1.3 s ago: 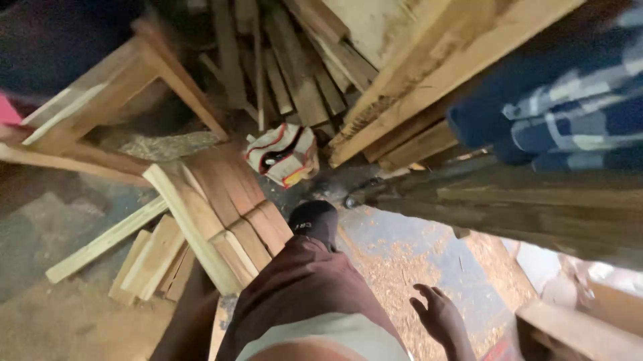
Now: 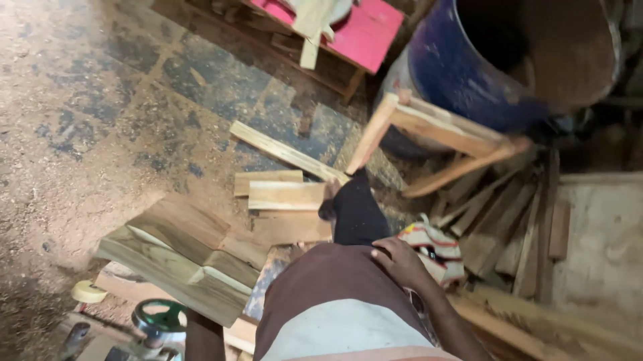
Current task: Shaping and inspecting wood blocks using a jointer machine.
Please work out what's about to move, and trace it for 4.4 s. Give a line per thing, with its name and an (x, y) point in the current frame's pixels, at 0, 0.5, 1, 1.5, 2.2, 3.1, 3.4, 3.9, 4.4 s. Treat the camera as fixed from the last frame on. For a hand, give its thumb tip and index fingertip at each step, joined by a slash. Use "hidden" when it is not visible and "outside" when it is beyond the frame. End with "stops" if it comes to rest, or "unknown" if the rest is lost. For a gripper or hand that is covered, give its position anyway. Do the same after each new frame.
stack of curved wood blocks: (186, 256) (213, 59) outside outside outside outside outside outside outside
left hand: (223, 287)/(240, 268) (216, 83)/(232, 81) outside outside outside outside outside outside unknown
right hand: (375, 253)/(376, 244) outside outside outside outside outside outside outside outside/(165, 2)

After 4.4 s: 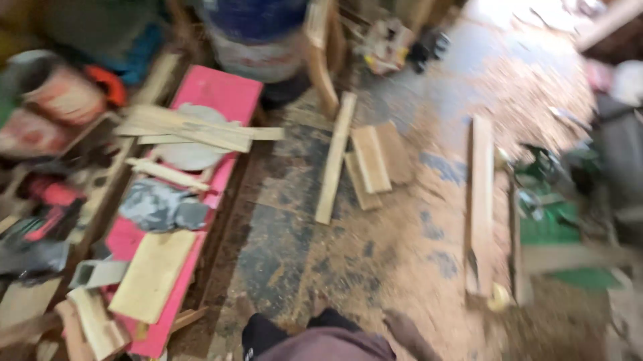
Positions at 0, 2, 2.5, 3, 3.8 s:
right hand: (384, 322)/(386, 315) outside outside outside outside

